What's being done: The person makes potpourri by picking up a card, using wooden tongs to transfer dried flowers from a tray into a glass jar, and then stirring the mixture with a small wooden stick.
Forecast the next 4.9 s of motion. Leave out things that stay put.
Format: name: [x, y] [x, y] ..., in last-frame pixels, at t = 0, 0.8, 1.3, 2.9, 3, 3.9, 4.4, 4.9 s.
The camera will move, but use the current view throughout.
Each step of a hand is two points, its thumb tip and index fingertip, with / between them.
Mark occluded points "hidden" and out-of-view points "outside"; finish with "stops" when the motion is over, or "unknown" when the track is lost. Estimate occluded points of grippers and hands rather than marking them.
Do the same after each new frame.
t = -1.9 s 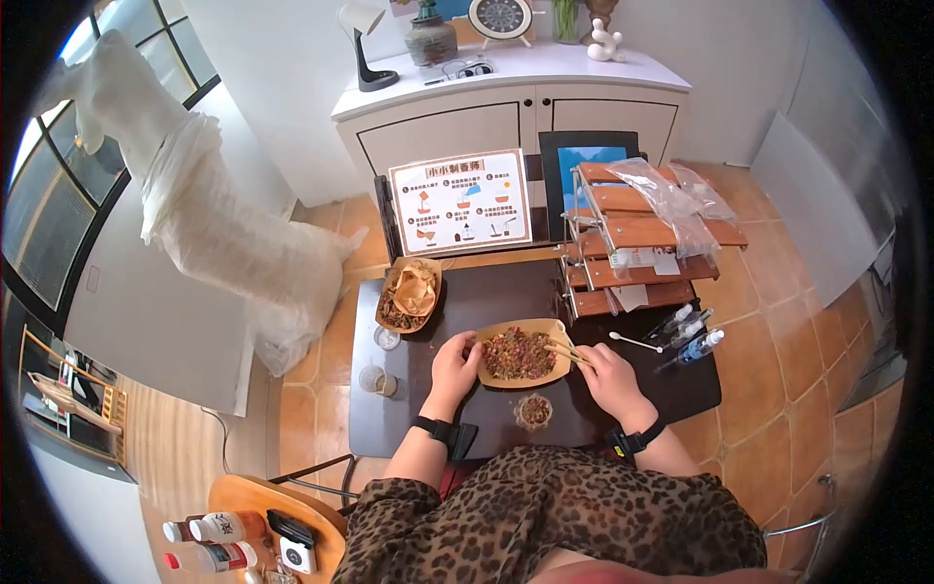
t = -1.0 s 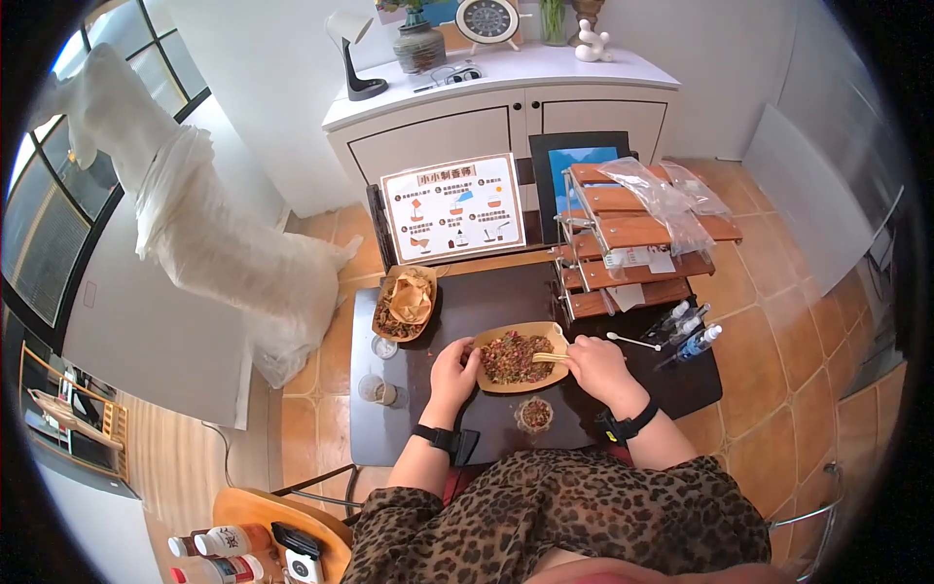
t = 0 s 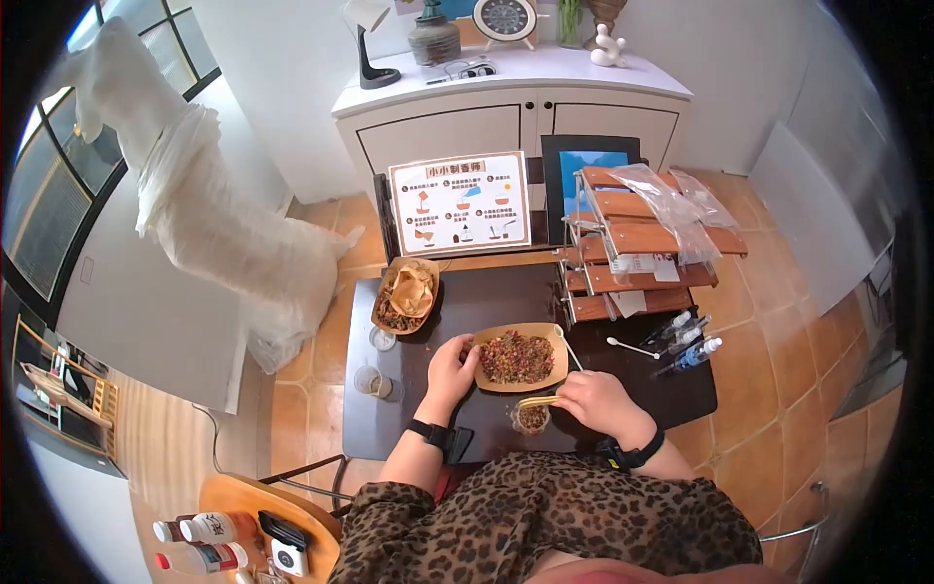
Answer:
wooden tongs: [546, 400] [559, 367] [554, 363] [545, 399] [545, 399] [561, 367] [553, 363] [565, 360]
right hand: [557, 407]/[565, 401] [569, 378]/[574, 370] [560, 370]/[566, 366] [549, 407]/[554, 400] [550, 408]/[553, 400] [563, 376]/[569, 368] [557, 368]/[559, 367] [570, 366]/[574, 362]

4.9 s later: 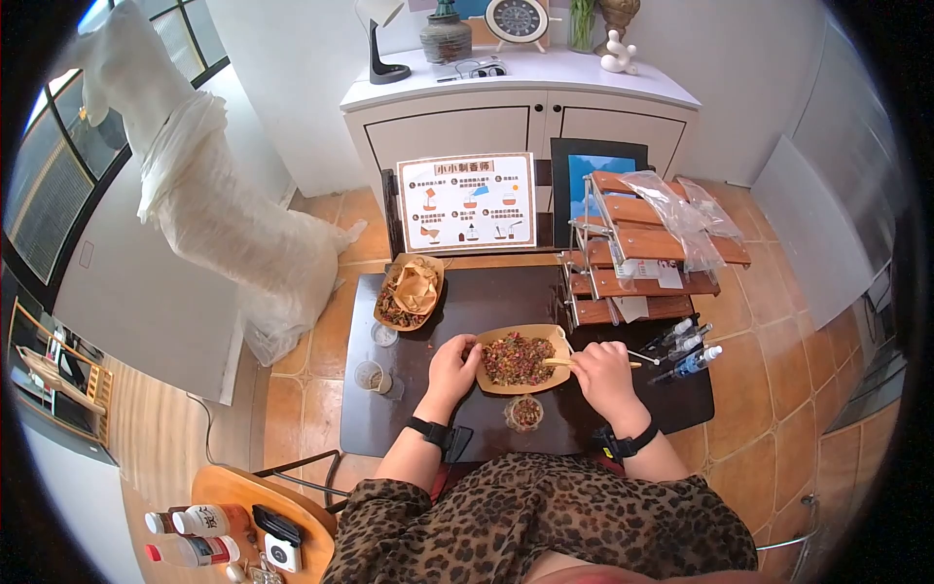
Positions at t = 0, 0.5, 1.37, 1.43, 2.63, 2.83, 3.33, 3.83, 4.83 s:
wooden tongs: [568, 362] [555, 368] [548, 407] [548, 407] [557, 363] [558, 363] [557, 363] [556, 362] [543, 397]
right hand: [572, 368]/[576, 365] [563, 370]/[563, 371] [554, 413]/[554, 406] [554, 413]/[553, 405] [566, 367]/[564, 367] [562, 368]/[564, 367] [561, 370]/[564, 367] [562, 368]/[563, 366] [548, 404]/[548, 394]

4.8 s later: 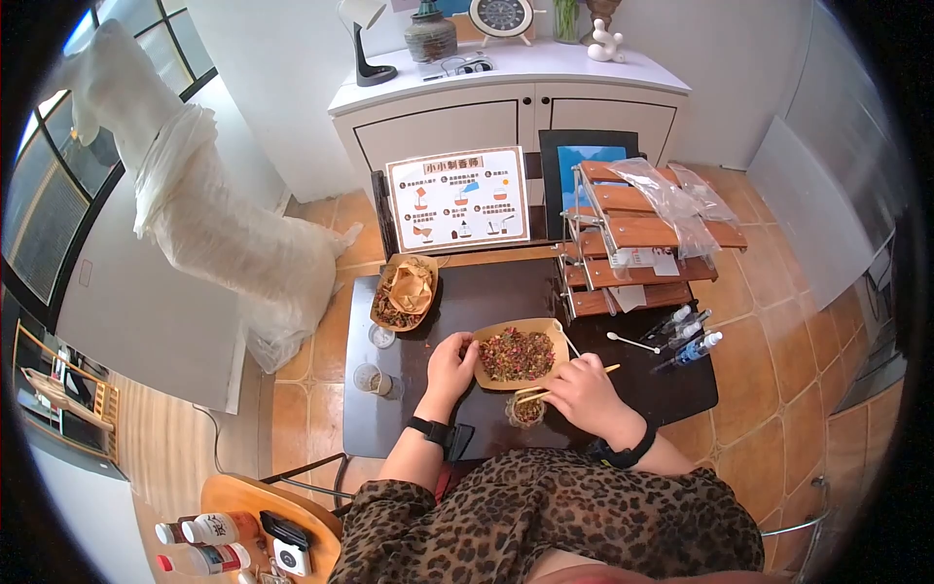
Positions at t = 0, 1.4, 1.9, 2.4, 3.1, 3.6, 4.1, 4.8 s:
wooden tongs: [541, 391] [557, 363] [540, 405] [540, 397] [556, 362] [547, 363] [545, 363] [546, 387]
right hand: [547, 398]/[546, 388] [560, 371]/[561, 364] [545, 412]/[545, 404] [548, 402]/[549, 393] [565, 366]/[560, 364] [547, 371]/[551, 365] [546, 368]/[549, 365] [550, 393]/[552, 384]

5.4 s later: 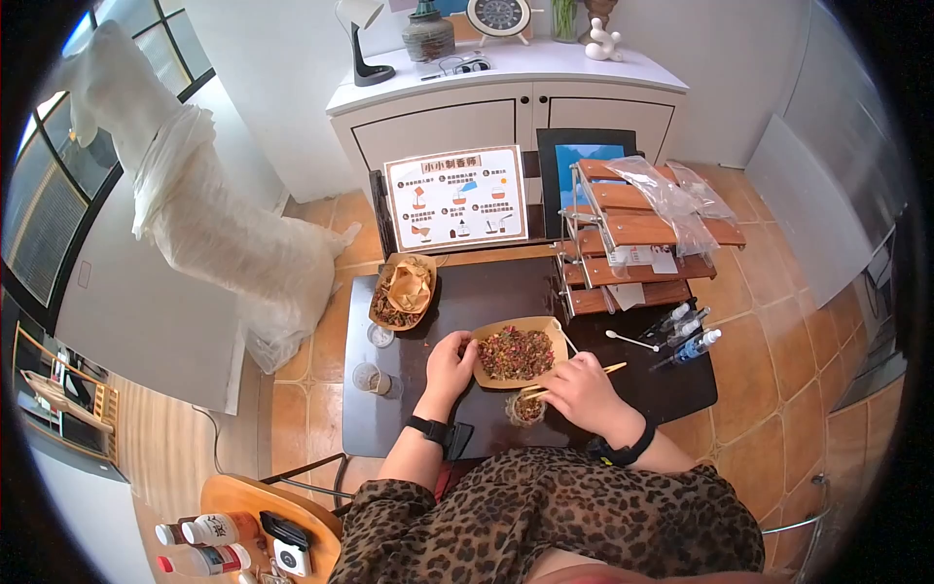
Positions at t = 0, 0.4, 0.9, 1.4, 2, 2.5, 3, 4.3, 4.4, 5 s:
wooden tongs: [541, 391] [558, 363] [548, 363] [552, 358] [545, 398] [543, 391] [552, 365] [542, 400] [542, 400] [554, 362]
right hand: [545, 399]/[544, 387] [559, 372]/[561, 363] [551, 365]/[554, 367] [554, 363]/[558, 361] [547, 403]/[548, 395] [546, 397]/[544, 386] [553, 374]/[555, 366] [545, 407]/[549, 401] [545, 407]/[550, 400] [555, 370]/[555, 362]

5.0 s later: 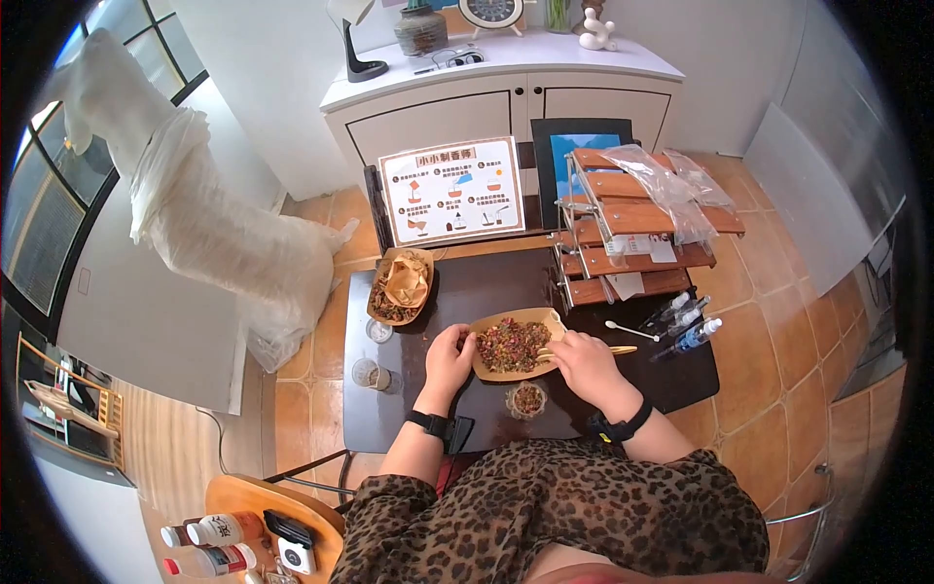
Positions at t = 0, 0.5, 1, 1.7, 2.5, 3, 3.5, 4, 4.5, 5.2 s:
wooden tongs: [553, 353] [549, 348] [540, 349] [549, 349] [541, 391] [555, 355] [552, 355] [552, 353] [545, 384] [555, 352]
right hand: [554, 362]/[554, 353] [550, 354]/[552, 353] [546, 351]/[544, 351] [549, 353]/[555, 350] [540, 397]/[542, 384] [562, 368]/[563, 354] [560, 362]/[565, 357] [560, 358]/[564, 354] [559, 389]/[565, 381] [565, 366]/[564, 351]

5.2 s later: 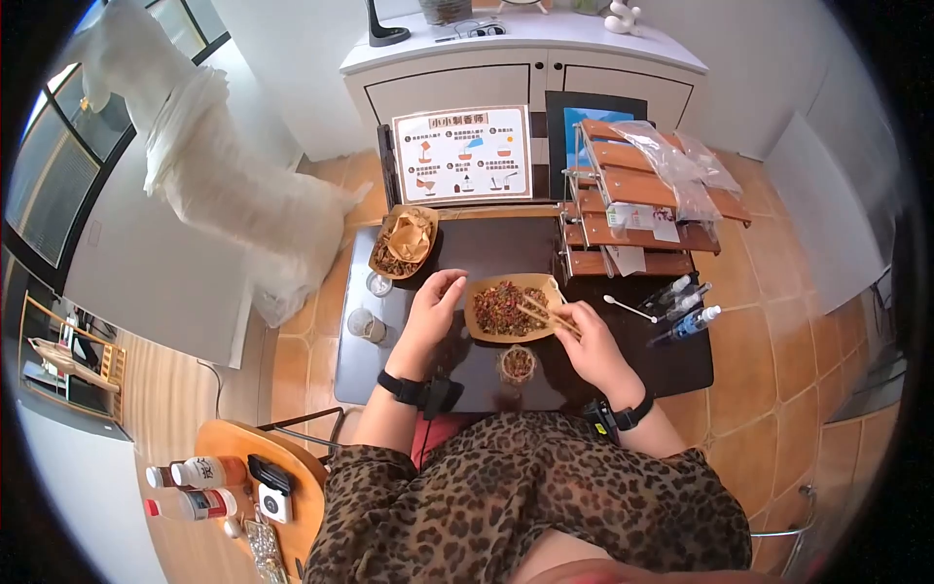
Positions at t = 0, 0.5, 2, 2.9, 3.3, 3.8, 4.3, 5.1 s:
wooden tongs: [547, 315] [496, 275] [482, 290] [503, 291] [514, 292] [497, 291] [472, 288] [473, 292]
left hand: [462, 282]/[465, 276] [508, 283]/[517, 280] [487, 302]/[479, 290] [507, 307]/[500, 287] [513, 310]/[505, 294] [502, 307]/[497, 283] [470, 296]/[463, 292] [472, 308]/[469, 289]
right hand: [556, 331]/[556, 316] [508, 307]/[510, 292] [568, 323]/[575, 317] [576, 313]/[582, 315] stops

